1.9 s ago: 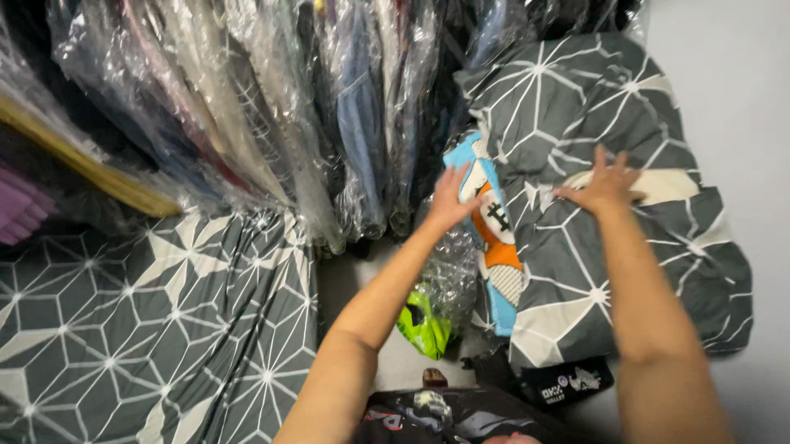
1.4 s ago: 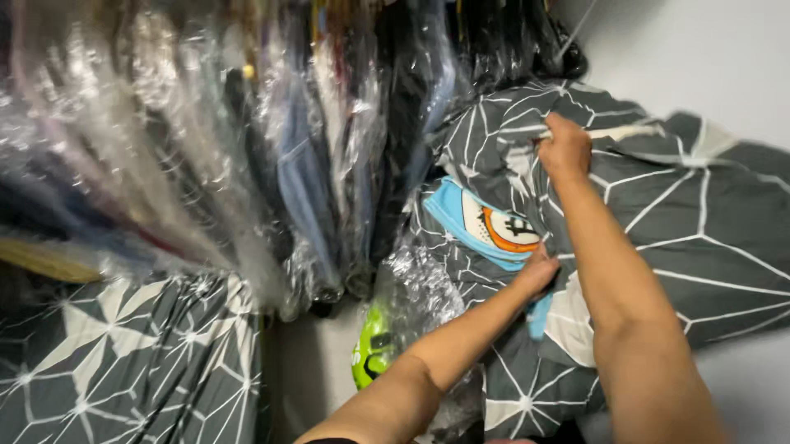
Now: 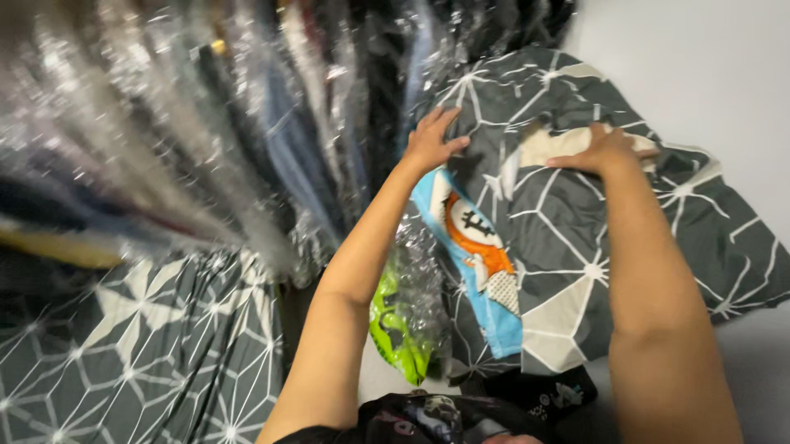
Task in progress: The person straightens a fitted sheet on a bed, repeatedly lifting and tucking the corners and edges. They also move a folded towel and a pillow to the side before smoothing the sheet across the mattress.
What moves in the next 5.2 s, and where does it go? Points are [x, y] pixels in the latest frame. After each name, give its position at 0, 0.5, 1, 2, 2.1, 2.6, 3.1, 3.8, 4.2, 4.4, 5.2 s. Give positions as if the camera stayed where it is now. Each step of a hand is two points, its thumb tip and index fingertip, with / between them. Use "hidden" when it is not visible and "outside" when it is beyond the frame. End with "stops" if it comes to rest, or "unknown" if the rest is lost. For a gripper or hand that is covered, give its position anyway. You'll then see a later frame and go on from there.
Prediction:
grey star-patterned pillow: [592, 207] [572, 191] stops
grey star-patterned pillow: hidden outside outside outside outside outside outside outside outside outside [428, 336]
left hand: [470, 144]/[460, 106] [296, 259]/[292, 238] outside outside outside outside outside outside outside outside [323, 329]/[340, 325]
right hand: [541, 168]/[595, 121] [336, 228]/[340, 198] outside outside outside outside outside outside outside/[152, 437] [226, 402]/[211, 389] [573, 409]/[586, 389]

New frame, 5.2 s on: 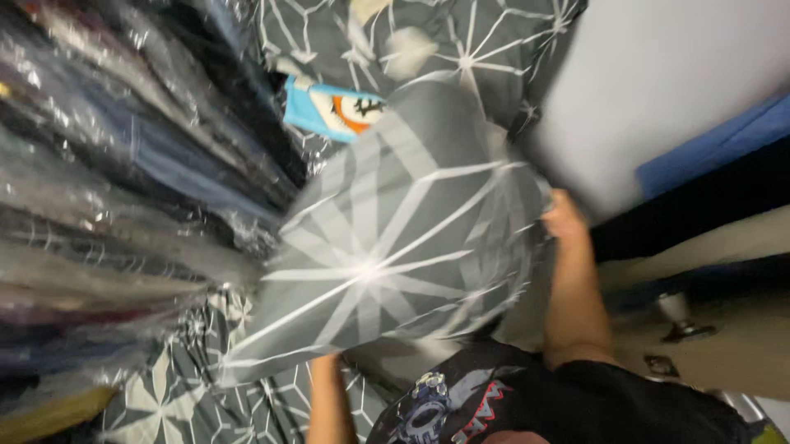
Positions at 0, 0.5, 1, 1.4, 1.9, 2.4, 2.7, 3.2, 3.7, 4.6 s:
grey star-patterned pillow: [420, 43] [420, 43] [420, 43] outside [423, 17] [434, 15] [434, 15] hidden hidden hidden
grey star-patterned pillow: [401, 234] [593, 124] [562, 132] [521, 138] [527, 145] [516, 155] [516, 155] hidden hidden hidden
left hand: [320, 296]/[331, 284] [485, 202]/[490, 202] [442, 152]/[449, 165] [413, 32]/[425, 40] [416, 94]/[421, 106] [363, 149]/[369, 151] [282, 253]/[289, 250] outside outside outside
right hand: [533, 200]/[533, 182] [616, 119]/[631, 111] [597, 122]/[644, 94] [526, 89]/[584, 50] [542, 68]/[588, 49] [518, 72]/[547, 37] [315, 207]/[305, 187] outside outside outside

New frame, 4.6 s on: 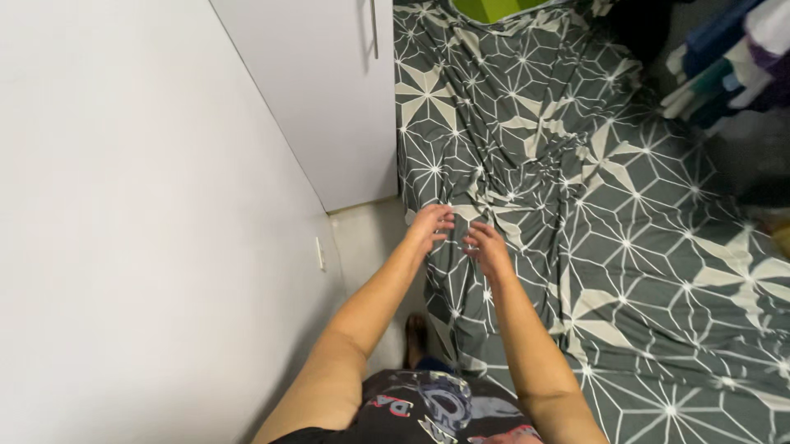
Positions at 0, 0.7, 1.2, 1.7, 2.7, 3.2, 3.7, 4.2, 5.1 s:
grey star-patterned fitted sheet: [568, 216] [568, 216] [551, 192] [525, 174] [490, 170] [492, 140] [490, 128] [497, 110] [492, 104]
left hand: [453, 199]/[456, 204] [460, 169]/[460, 172] [496, 169]/[508, 156] [515, 151]/[525, 135] [499, 116]/[504, 99] [463, 74]/[461, 70] [476, 59]/[468, 57] outside [459, 30]/[451, 27]
right hand: [465, 220]/[464, 213] [491, 202]/[507, 203] [473, 175]/[504, 174] [493, 149]/[521, 153] [518, 119]/[537, 117] [486, 121]/[507, 117] [498, 90]/[518, 86] [504, 83]/[522, 75] [505, 90]/[527, 86]

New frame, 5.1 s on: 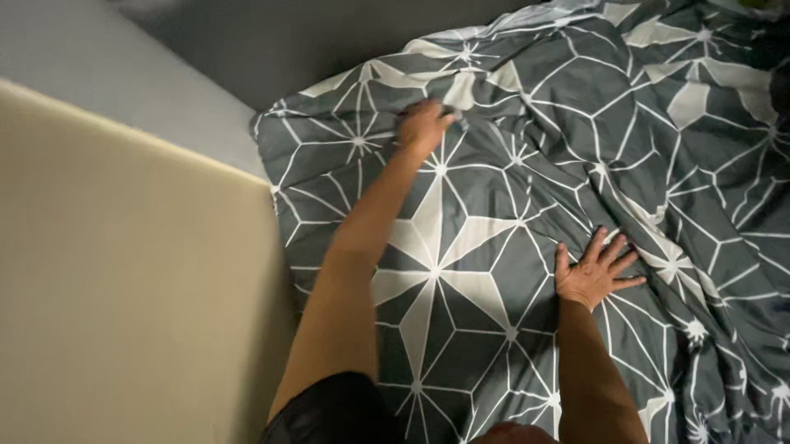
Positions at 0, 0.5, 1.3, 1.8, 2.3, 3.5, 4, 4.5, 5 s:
grey star-patterned fitted sheet: [531, 241] [533, 267] [556, 282] [574, 259] [588, 242] [546, 239] [551, 199] [604, 171] [548, 189]
left hand: [458, 112]/[443, 102] [532, 152]/[536, 129] [535, 204]/[522, 174] [522, 190]/[511, 160] [525, 192]/[514, 159] [521, 204]/[508, 172] [547, 144]/[539, 143] outside [586, 94]/[587, 61]
right hand: [559, 244]/[605, 226] [559, 251]/[606, 232] [544, 247]/[592, 227] [701, 176]/[753, 189] outside [658, 159]/[706, 147] [658, 162]/[702, 150] [677, 150]/[729, 134] [677, 170]/[723, 156]

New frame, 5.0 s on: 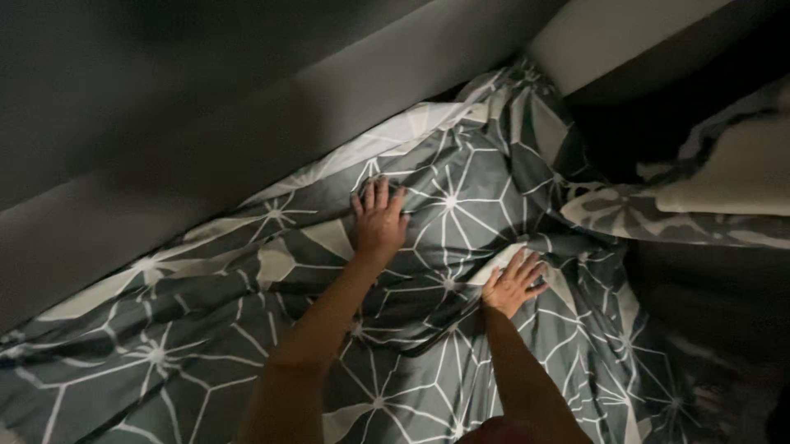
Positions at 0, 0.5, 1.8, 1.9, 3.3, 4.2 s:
grey star-patterned fitted sheet: [395, 308] [378, 307] [398, 275] [401, 265] [354, 315] [294, 344]
left hand: [408, 214]/[402, 184] [363, 184]/[343, 157] [375, 131]/[347, 121] [373, 123]/[350, 109] [175, 246]/[143, 238] [86, 296]/[41, 301]
right hand: [495, 264]/[524, 247] [497, 255]/[528, 240] [505, 65]/[516, 59] [476, 98]/[480, 79] [394, 161]/[402, 129] [198, 275]/[189, 235]

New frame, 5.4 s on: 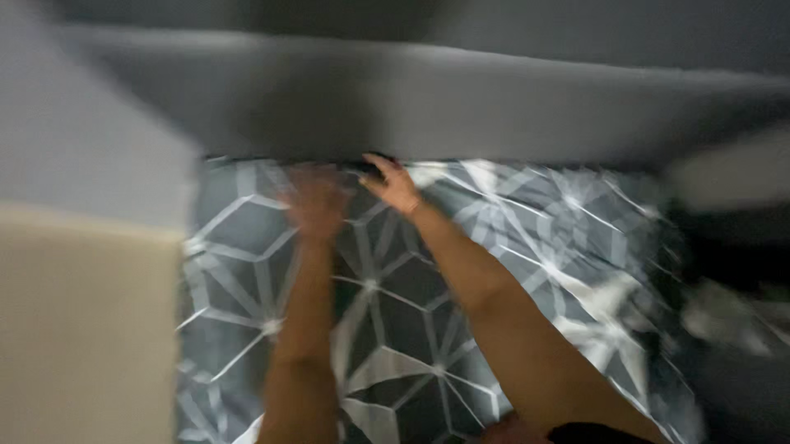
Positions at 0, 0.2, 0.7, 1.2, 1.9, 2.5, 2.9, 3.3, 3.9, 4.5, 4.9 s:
grey star-patterned fitted sheet: [420, 308] [418, 299] [485, 312] [475, 303] [462, 283] [449, 281] [490, 305] [453, 292] [449, 276] [414, 279] [399, 296]
left hand: [347, 191]/[332, 179] [338, 175]/[316, 167] [536, 206]/[518, 179] [531, 204]/[512, 179] [581, 221]/[570, 180] [609, 194]/[564, 193] [595, 194]/[592, 180] [601, 241]/[599, 208] [613, 245]/[607, 209] [564, 235]/[558, 200] [538, 215]/[534, 194]
right hand: [363, 179]/[369, 153] [502, 203]/[530, 189] [576, 201]/[581, 187] [697, 233]/[697, 240] [634, 194]/[639, 190] [635, 185]/[635, 188] [664, 282]/[647, 287] [656, 280]/[649, 288] [631, 214]/[639, 200] [644, 200]/[649, 197] [553, 233]/[569, 220]

